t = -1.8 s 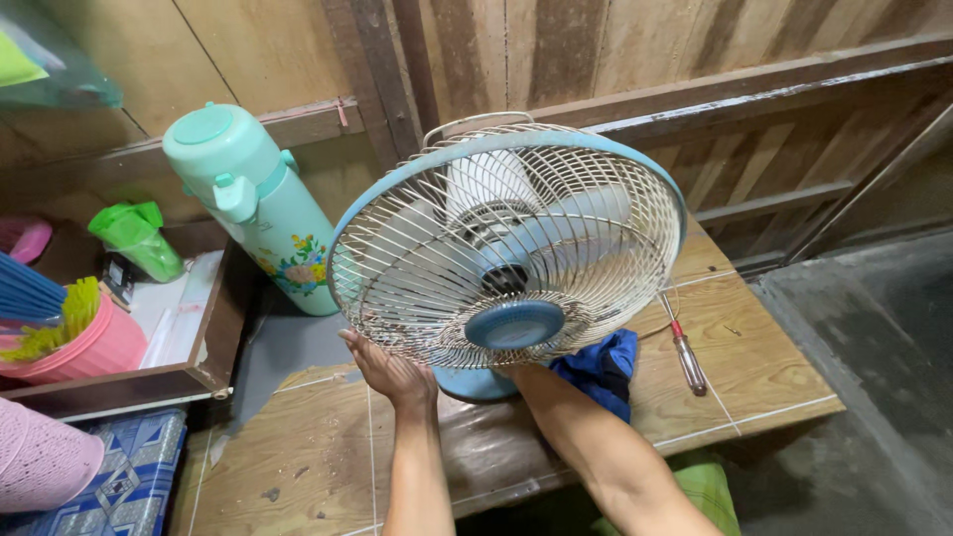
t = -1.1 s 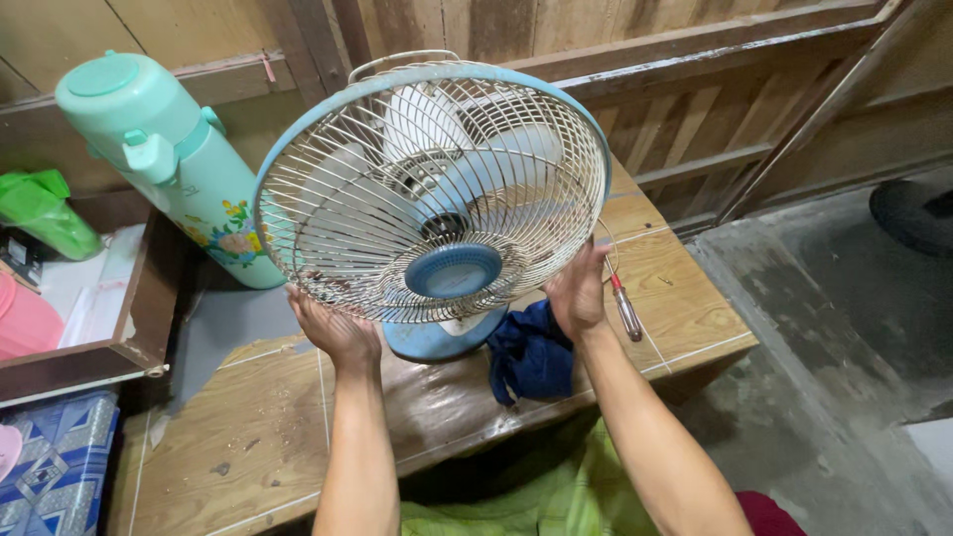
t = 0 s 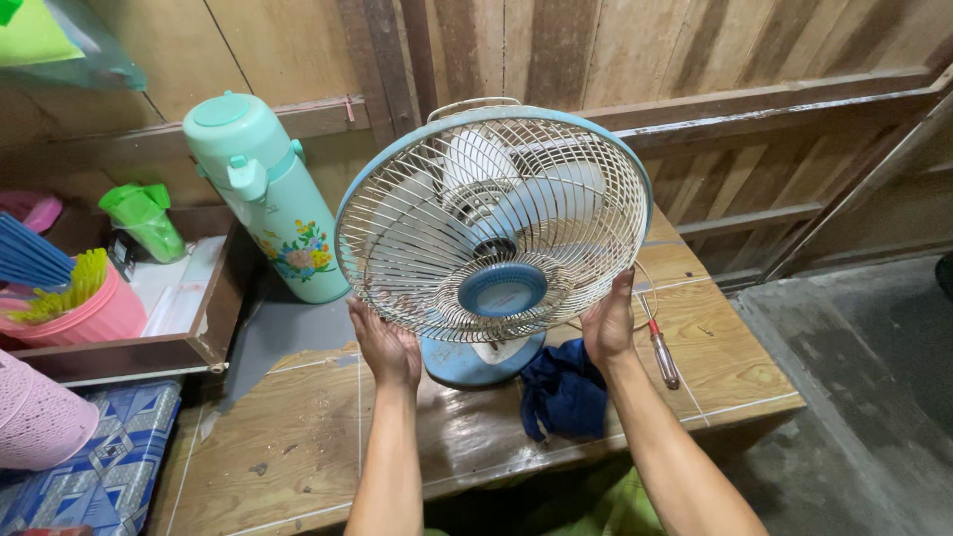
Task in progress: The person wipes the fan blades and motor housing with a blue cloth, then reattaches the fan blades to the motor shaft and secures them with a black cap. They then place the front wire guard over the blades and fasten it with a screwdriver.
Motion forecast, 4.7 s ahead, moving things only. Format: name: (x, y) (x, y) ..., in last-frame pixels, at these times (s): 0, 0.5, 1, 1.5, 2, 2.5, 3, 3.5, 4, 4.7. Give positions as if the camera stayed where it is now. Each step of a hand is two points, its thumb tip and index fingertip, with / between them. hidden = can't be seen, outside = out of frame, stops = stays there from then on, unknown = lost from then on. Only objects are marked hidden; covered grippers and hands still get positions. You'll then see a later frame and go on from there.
left hand: (348, 303)/(365, 274) (352, 301)/(347, 294) (355, 291)/(351, 267) (368, 309)/(353, 284) (383, 300)/(354, 278) (410, 312)/(356, 274) (411, 313)/(365, 276) (413, 317)/(362, 282) stops
right hand: (633, 273)/(599, 243) (627, 278)/(600, 244) (627, 281)/(608, 246) (625, 281)/(608, 248) (626, 282)/(612, 251) (662, 251)/(644, 204) (559, 200)/(566, 98) (577, 292)/(568, 281) (460, 306)/(461, 293) (505, 327)/(512, 315)

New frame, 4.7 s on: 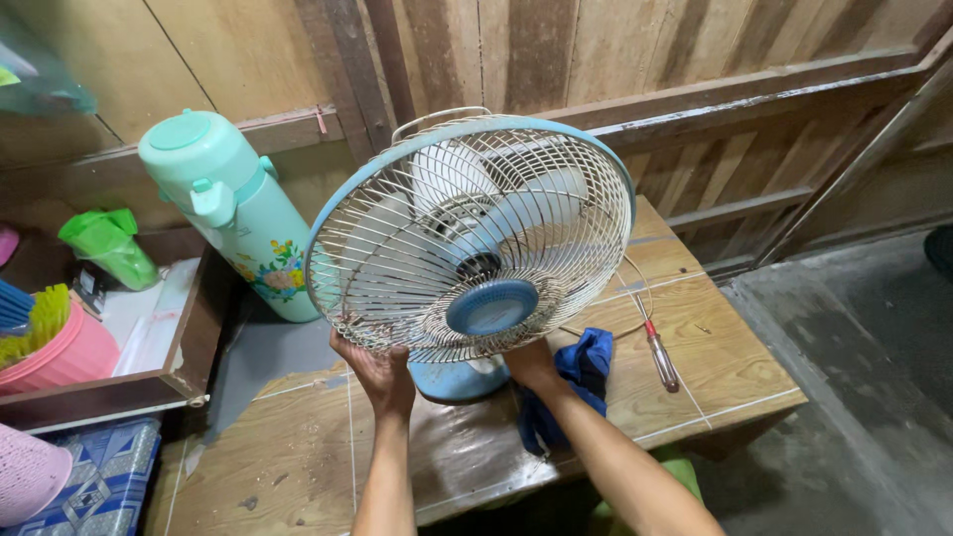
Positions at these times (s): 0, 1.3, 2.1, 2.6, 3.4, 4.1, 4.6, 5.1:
screwdriver with red and clear handle: (658, 350) (521, 436) (434, 409) (436, 405) (431, 400) stops
right hand: (499, 340)/(505, 327) (537, 450)/(533, 455) (438, 422)/(433, 421) (436, 435)/(447, 410) (430, 425)/(439, 402) (432, 414)/(439, 392) (428, 415)/(440, 394) (435, 403)/(436, 392)

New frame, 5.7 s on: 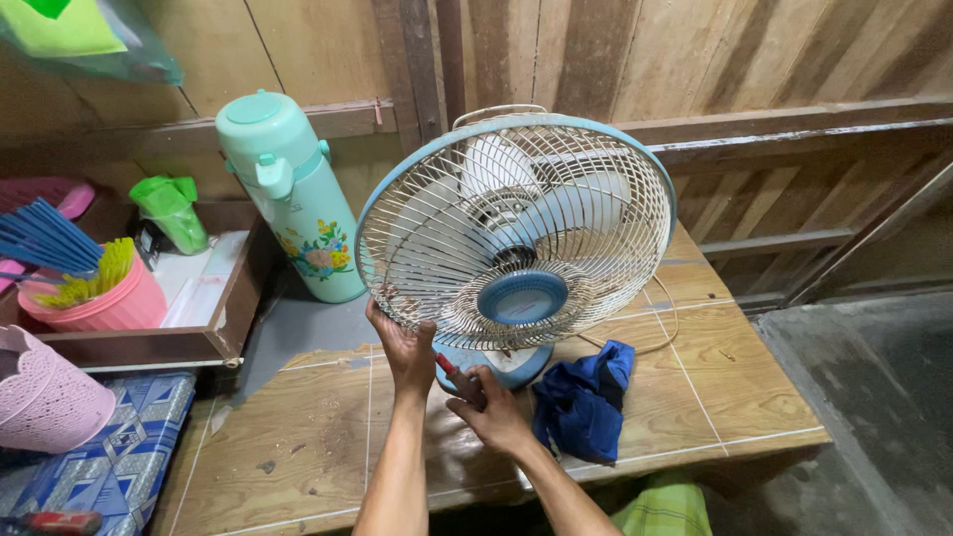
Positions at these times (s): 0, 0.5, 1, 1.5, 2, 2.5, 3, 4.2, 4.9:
screwdriver with red and clear handle: (453, 374) (458, 371) (454, 376) (456, 370) (462, 370) (648, 330) (663, 333) hidden hidden
left hand: (429, 324)/(381, 290) (430, 326)/(380, 293) (430, 323)/(381, 289) (431, 323)/(380, 290) (429, 327)/(383, 289) (434, 331)/(386, 290) (431, 326)/(382, 289) (434, 330)/(384, 293) (452, 325)/(393, 295)
right hand: (453, 400)/(465, 380) (461, 383)/(462, 370) (458, 386)/(459, 377) (459, 390)/(469, 370) (471, 380)/(465, 372) (644, 345)/(652, 333) (662, 349)/(673, 337) (682, 258)/(638, 217) (668, 218)/(624, 201)

